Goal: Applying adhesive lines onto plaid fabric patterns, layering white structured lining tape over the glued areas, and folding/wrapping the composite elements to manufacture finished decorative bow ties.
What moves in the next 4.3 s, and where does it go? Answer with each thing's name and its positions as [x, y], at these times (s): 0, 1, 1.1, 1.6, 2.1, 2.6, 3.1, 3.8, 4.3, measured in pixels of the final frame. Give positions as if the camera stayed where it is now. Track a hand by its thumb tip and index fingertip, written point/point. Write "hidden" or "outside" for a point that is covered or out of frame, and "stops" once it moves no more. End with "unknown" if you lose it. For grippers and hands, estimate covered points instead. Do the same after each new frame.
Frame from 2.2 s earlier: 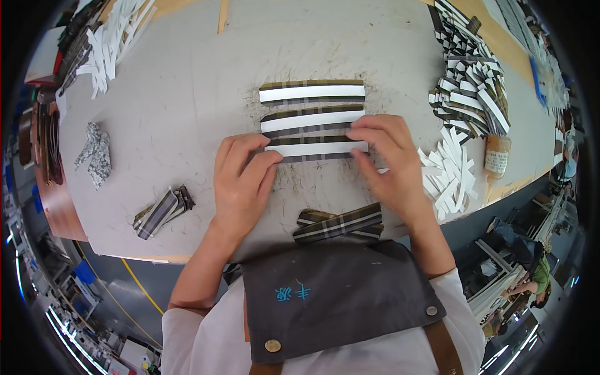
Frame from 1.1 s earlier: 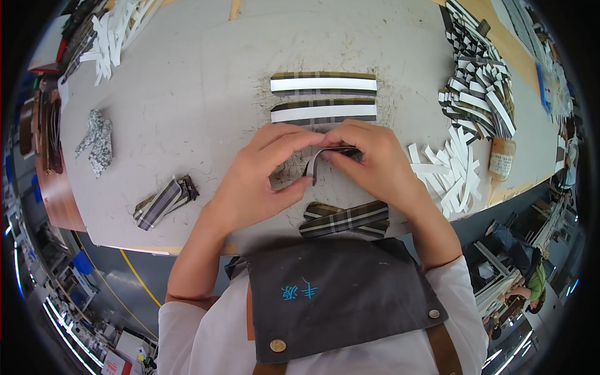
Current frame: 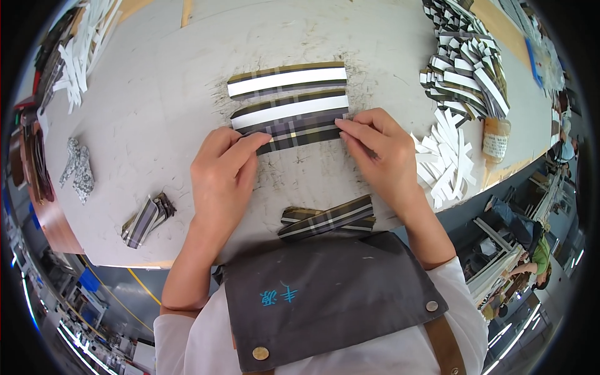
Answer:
left hand: [245, 152]/[261, 137] [258, 148]/[264, 134] [258, 146]/[264, 132] [258, 146]/[263, 135] [256, 148]/[258, 135] [248, 149]/[247, 135] [250, 152]/[250, 139] [246, 147]/[247, 134] [251, 150]/[252, 135]

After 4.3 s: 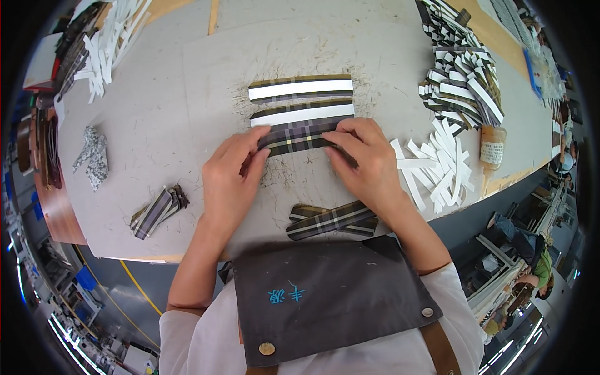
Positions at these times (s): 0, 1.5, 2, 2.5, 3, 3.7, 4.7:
plaid strip with white lining: [299, 141] [300, 141] [305, 148] [352, 101] [367, 106] [300, 121] [507, 73]
plaid strip with white lining: [302, 114] [302, 114] [302, 114] [295, 117] [303, 115] [292, 113] [507, 73]
plaid strip with white lining: [301, 88] [301, 88] [301, 88] [301, 88] [301, 88] [301, 88] [508, 73]
left hand: [264, 151]/[266, 138] [267, 164]/[275, 149] [268, 162]/[280, 153] [260, 123]/[254, 115] [264, 120]/[261, 119] [267, 118]/[264, 104] [241, 141]/[242, 138]
right hand: [334, 149]/[329, 134] [348, 143]/[336, 132] [332, 153]/[323, 127] [332, 110]/[320, 113] [346, 89]/[321, 105] [297, 140]/[294, 110] [489, 60]/[506, 42]

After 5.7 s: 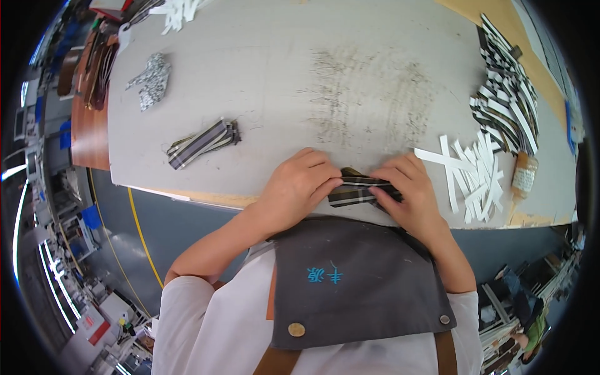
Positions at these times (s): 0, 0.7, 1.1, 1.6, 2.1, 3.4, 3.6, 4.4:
plaid fabric strip: [358, 183] [368, 81] [368, 74] stops
plaid fabric strip: [356, 196] [356, 196] [356, 196] [357, 177] [365, 99] [364, 94] stops
plaid fabric strip: hidden [374, 193] [374, 193] [374, 193] [374, 193] [363, 123] [361, 122] [356, 115]
plaid fabric strip: hidden hidden hidden hidden hidden [361, 194] [361, 194] [359, 153]
left hand: [337, 182]/[336, 175] [327, 78]/[331, 73] [334, 150]/[331, 139] [329, 177]/[328, 169] [329, 94]/[338, 84] [325, 113]/[332, 105] [325, 122]/[336, 111] [328, 150]/[331, 139]
right hand: [375, 191]/[374, 176] [406, 93]/[406, 85] [409, 117]/[401, 104] [379, 187]/[377, 170] [403, 108]/[397, 95] [394, 135]/[395, 127] [393, 134]/[390, 124] [388, 162]/[388, 149]

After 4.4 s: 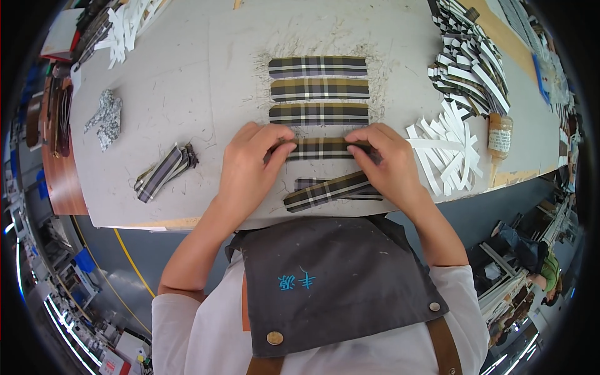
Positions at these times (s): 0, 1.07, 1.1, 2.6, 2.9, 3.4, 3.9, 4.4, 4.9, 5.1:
glue squeeze bottle: [500, 136] [499, 135] [500, 134] [342, 109] [333, 106] [373, 111] [443, 130] [342, 117] [446, 133] [440, 108]
left hand: [289, 151]/[289, 141] [234, 108]/[232, 86] [234, 111]/[234, 89] [273, 162]/[278, 145] [272, 161]/[278, 145] [263, 156]/[276, 143] [256, 158]/[271, 145] [265, 162]/[272, 150] [255, 159]/[269, 148] [249, 144]/[267, 130]
right hand: [353, 151]/[351, 138] [492, 121]/[514, 117] [497, 120]/[516, 119] [297, 147]/[363, 59] [291, 140]/[356, 58] [329, 134]/[398, 71] [409, 136]/[459, 100] [303, 148]/[363, 71] [417, 140]/[464, 102] [410, 115]/[443, 74]

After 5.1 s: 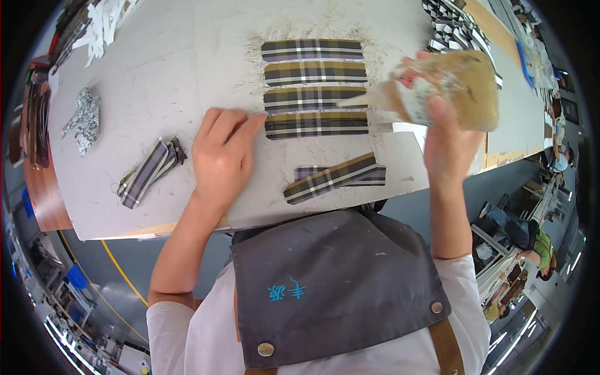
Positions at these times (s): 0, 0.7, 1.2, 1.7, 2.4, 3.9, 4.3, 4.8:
glue squeeze bottle: [442, 91] [398, 65] [400, 77] [390, 73] [422, 53] [340, 32] [418, 54] [480, 54]
left hand: [241, 135]/[260, 119] [246, 125]/[265, 108] [245, 127]/[264, 111] [246, 129]/[264, 112] [244, 105]/[263, 88] [252, 106]/[267, 89] [246, 105]/[265, 89] [238, 101]/[257, 82]
right hand: [416, 97]/[442, 58] [357, 85]/[416, 35] [363, 92]/[421, 44] [355, 93]/[408, 38] [406, 56]/[426, 25] [299, 62]/outside [385, 64]/[429, 29] [485, 50]/[478, 34]

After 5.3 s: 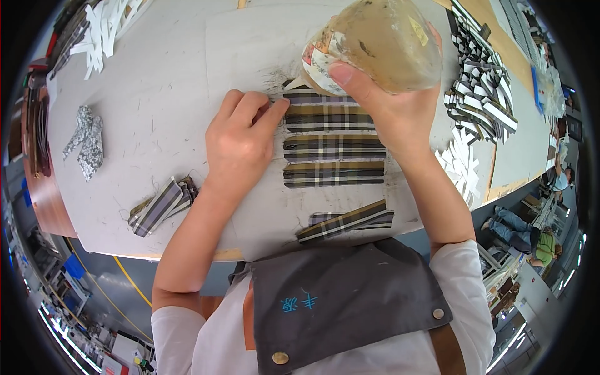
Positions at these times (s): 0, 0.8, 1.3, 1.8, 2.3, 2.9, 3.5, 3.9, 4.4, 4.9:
glue squeeze bottle: [373, 49] [449, 79] [395, 64] [467, 95] [441, 109] [456, 114] [539, 166] [477, 148] [486, 149] [516, 161]
left hand: [261, 119]/[283, 101] [255, 120]/[276, 102] [267, 122]/[282, 105] [256, 122]/[277, 105] [252, 120]/[277, 103] [254, 120]/[277, 104] [253, 116]/[275, 103] [248, 114]/[272, 101] [248, 115]/[272, 101] [269, 112]/[275, 101]
right hand: [325, 85]/[388, 10] [418, 85]/[458, 50] [357, 84]/[420, 29] [445, 97]/[480, 71] [417, 123]/[453, 75] [435, 123]/[471, 87] [550, 178]/[544, 151] [480, 152]/[488, 121] [490, 156]/[500, 122] [523, 158]/[522, 150]

